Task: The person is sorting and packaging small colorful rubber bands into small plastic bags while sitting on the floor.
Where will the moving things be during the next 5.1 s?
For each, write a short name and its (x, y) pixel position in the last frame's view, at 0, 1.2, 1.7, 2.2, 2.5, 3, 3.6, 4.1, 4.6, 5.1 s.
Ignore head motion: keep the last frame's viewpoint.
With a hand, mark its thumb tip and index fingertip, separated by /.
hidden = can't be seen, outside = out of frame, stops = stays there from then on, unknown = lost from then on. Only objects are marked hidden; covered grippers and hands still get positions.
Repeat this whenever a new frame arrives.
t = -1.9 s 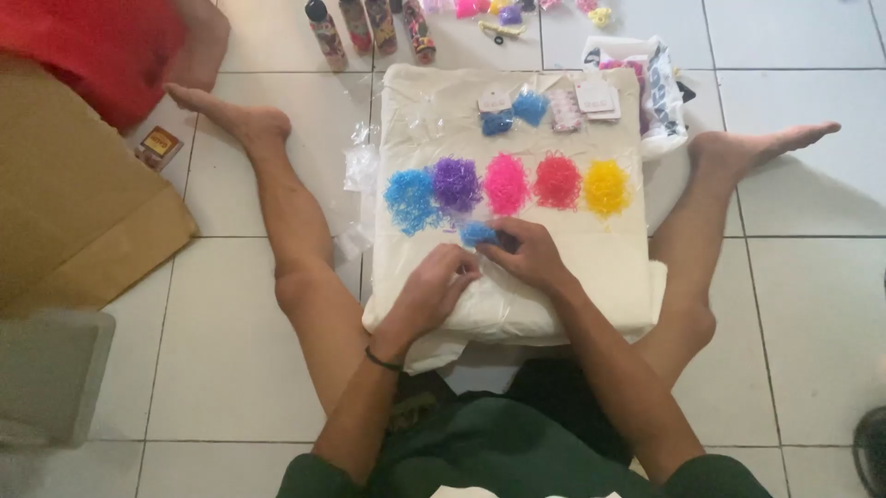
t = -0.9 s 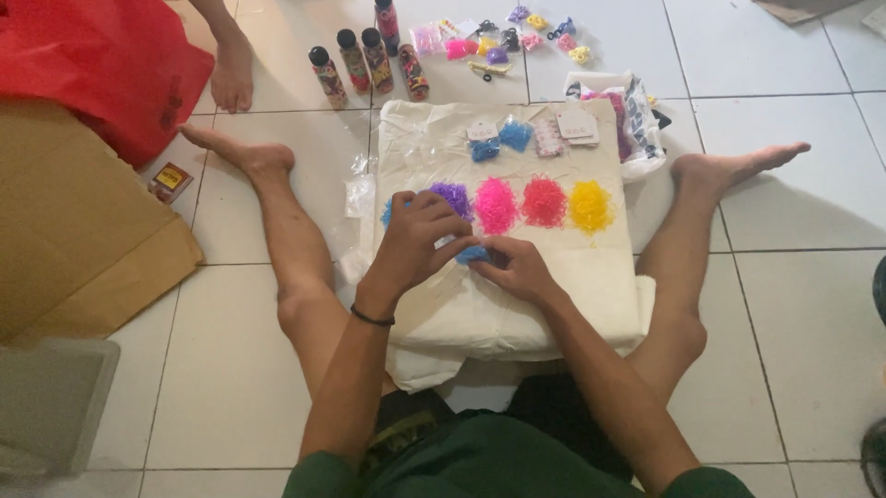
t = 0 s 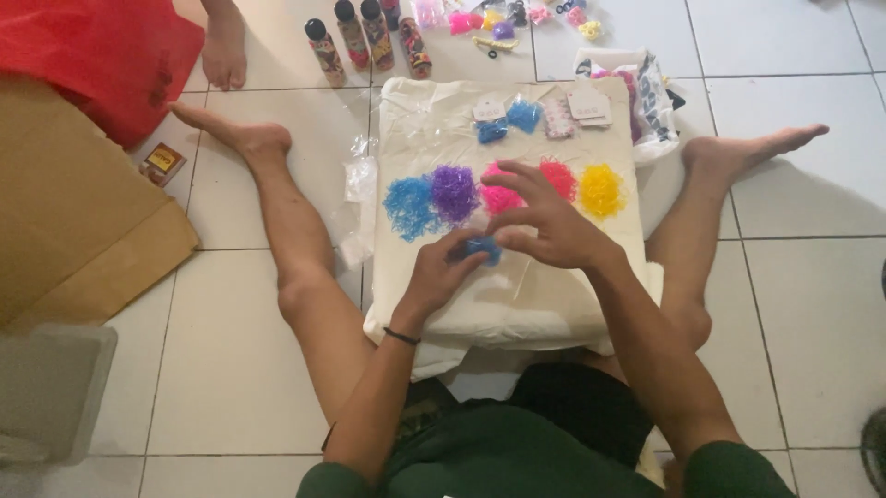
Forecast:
clear bag of light blue rubber bands: (483, 250) (490, 259) (487, 259) (489, 260) (476, 247) (480, 245) (499, 284) (495, 273) (485, 250) (498, 280)
left hand: (487, 258)/(484, 235) (489, 266)/(489, 243) (490, 265)/(487, 244) (493, 265)/(489, 243) (478, 251)/(471, 228) (477, 248)/(468, 233) (493, 291)/(495, 271) (492, 277)/(490, 253) (487, 256)/(478, 232) (495, 286)/(496, 265)
right hand: (496, 239)/(488, 235) (495, 246)/(503, 249) (491, 252)/(501, 255) (489, 257)/(487, 253) (493, 253)/(488, 225) (494, 252)/(490, 236) (427, 215)/(427, 203) (441, 189)/(444, 186) (491, 217)/(490, 218) (441, 205)/(429, 193)

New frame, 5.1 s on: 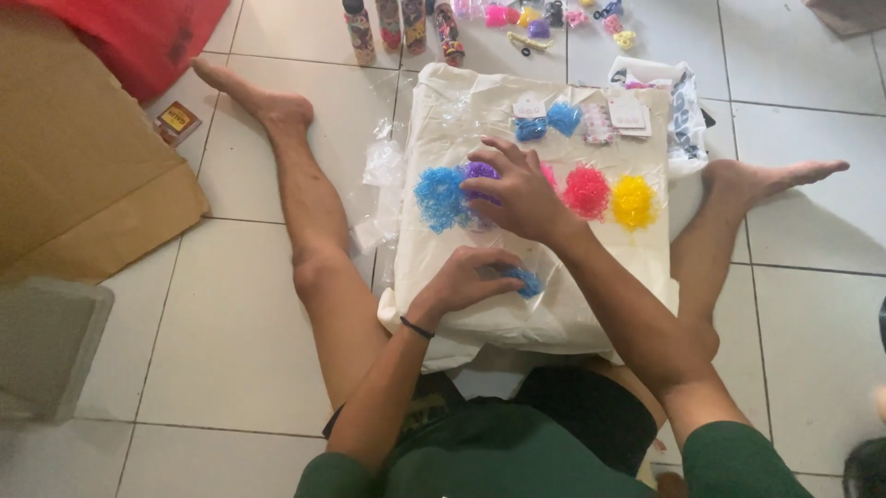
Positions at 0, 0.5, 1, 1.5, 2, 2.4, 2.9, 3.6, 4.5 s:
clear bag of light blue rubber bands: (525, 282) (523, 281) (518, 267) (509, 248) (513, 251) (515, 253) (514, 256) (530, 269) (545, 305)
left hand: (521, 288)/(524, 267) (520, 287)/(521, 265) (518, 271)/(513, 248) (512, 253)/(502, 232) (512, 256)/(504, 235) (511, 256)/(505, 234) (509, 246)/(505, 231) (510, 253)/(523, 256) (531, 290)/(534, 293)
right hand: (471, 201)/(461, 188) (458, 193)/(459, 193) (467, 186)/(473, 185) (524, 215)/(528, 215) (510, 237)/(523, 246) (505, 238)/(513, 248) (522, 244)/(523, 234) (557, 259)/(548, 242) (550, 296)/(548, 293)

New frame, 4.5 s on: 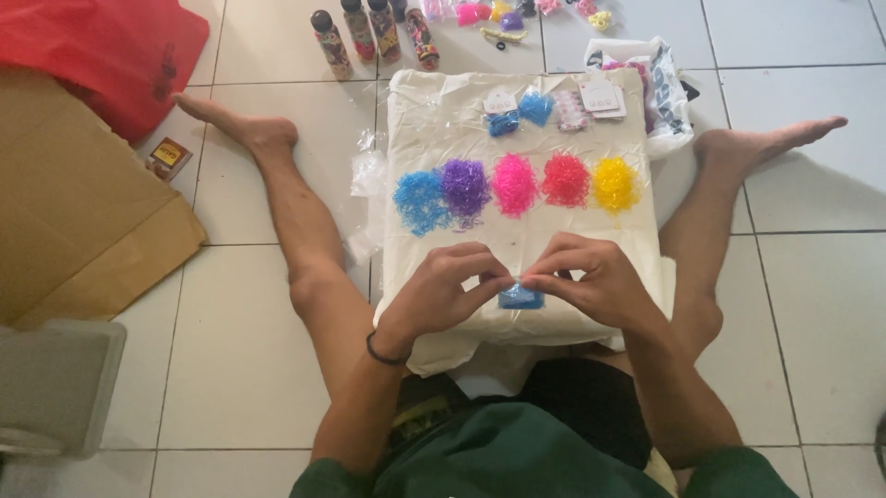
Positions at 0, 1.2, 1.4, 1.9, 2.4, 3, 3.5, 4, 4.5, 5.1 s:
clear bag of light blue rubber bands: (521, 293) (510, 291) (505, 286) (480, 263) (520, 263) (512, 245) (531, 137) (534, 108) (528, 113) (534, 106)
left hand: (504, 279)/(507, 282) (487, 281)/(497, 281) (483, 279)/(492, 278) (461, 249)/(464, 253) (499, 250)/(478, 225) (498, 248)/(490, 237) (491, 252)/(488, 243) (492, 248)/(491, 243) (494, 249)/(492, 242) (497, 256)/(498, 247)
right hand: (527, 283)/(524, 281) (538, 278)/(539, 273) (543, 278)/(545, 255) (529, 264)/(542, 241) (515, 257)/(522, 242) (514, 256)/(521, 229) (536, 140)/(551, 123) (543, 112)/(559, 96) (524, 129)/(522, 95) (436, 115)/(446, 82)

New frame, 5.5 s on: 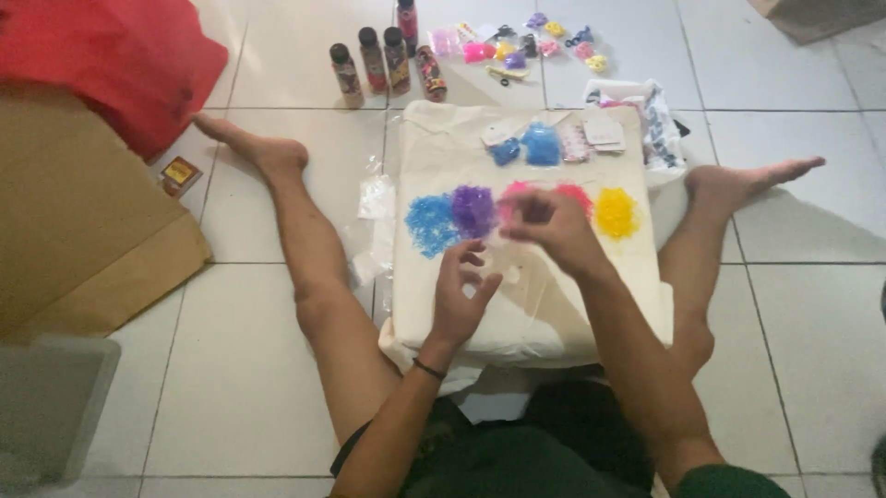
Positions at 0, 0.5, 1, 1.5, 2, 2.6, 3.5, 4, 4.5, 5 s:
blue rubber band pack with white tag: (503, 145) (503, 145) (485, 133) (485, 130) (484, 126) (594, 130) (597, 137) stops
empty small clear plastic bag: (496, 245) (510, 270) (508, 291) (512, 290) (510, 288) (510, 287) (520, 266) (511, 282) (505, 284) (513, 297)
left hand: (500, 272)/(482, 243) (493, 236)/(479, 219) (472, 149)/(491, 125) (520, 153)/(530, 98) (480, 154)/(486, 105) (588, 154)/(588, 104) (525, 285)/(523, 273) (495, 270)/(487, 246) (362, 264)/(349, 258) (364, 214)/(357, 201)
right hand: (502, 237)/(502, 205) (522, 278)/(523, 273) (521, 290)/(521, 283) (523, 287)/(522, 281) (524, 287)/(521, 281) (523, 286)/(520, 281) (527, 277)/(528, 271) (529, 276)/(530, 273) (521, 284)/(525, 279) (527, 286)/(530, 282)

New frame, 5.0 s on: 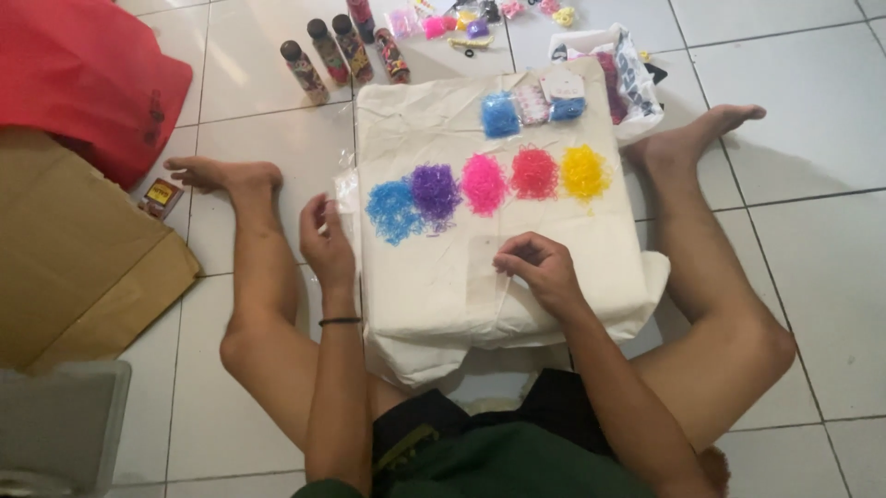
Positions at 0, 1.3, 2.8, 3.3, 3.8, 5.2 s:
empty small clear plastic bag: (485, 273) (559, 206) (568, 168) (562, 211) (530, 253) (499, 206)
left hand: (332, 206)/(325, 194) (475, 141)/(483, 128) (502, 214)/(524, 213) unknown
right hand: (496, 261)/(501, 256) (563, 203)/(583, 205) (601, 184)/(584, 161) (586, 227)/(575, 207) (548, 272)/(538, 249) (505, 231)/(502, 202)

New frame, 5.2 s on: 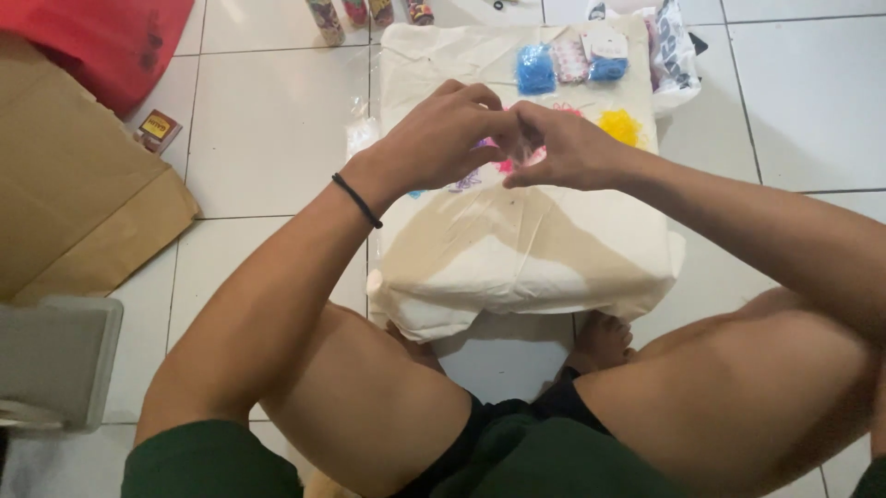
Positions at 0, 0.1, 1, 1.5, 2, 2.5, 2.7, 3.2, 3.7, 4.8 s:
empty small clear plastic bag: (509, 149) (508, 152) (495, 172) (497, 172) (494, 135) (488, 155) (489, 142) (444, 80) (433, 74) (441, 83)
left hand: (500, 158)/(502, 154) (502, 162)/(498, 161) (432, 147)/(429, 142) (455, 151)/(458, 134) (492, 111)/(489, 109) (492, 153)/(485, 148) (499, 169)/(495, 123) (458, 102)/(452, 66) (440, 96)/(441, 61) (445, 106)/(446, 72)
right hand: (512, 184)/(512, 147) (511, 187)/(507, 153) (503, 202)/(505, 174) (508, 186)/(513, 166) (519, 156)/(504, 110) (517, 143)/(521, 143) (518, 130)/(519, 124) (486, 179)/(466, 184) (448, 177)/(431, 174) (452, 178)/(438, 185)

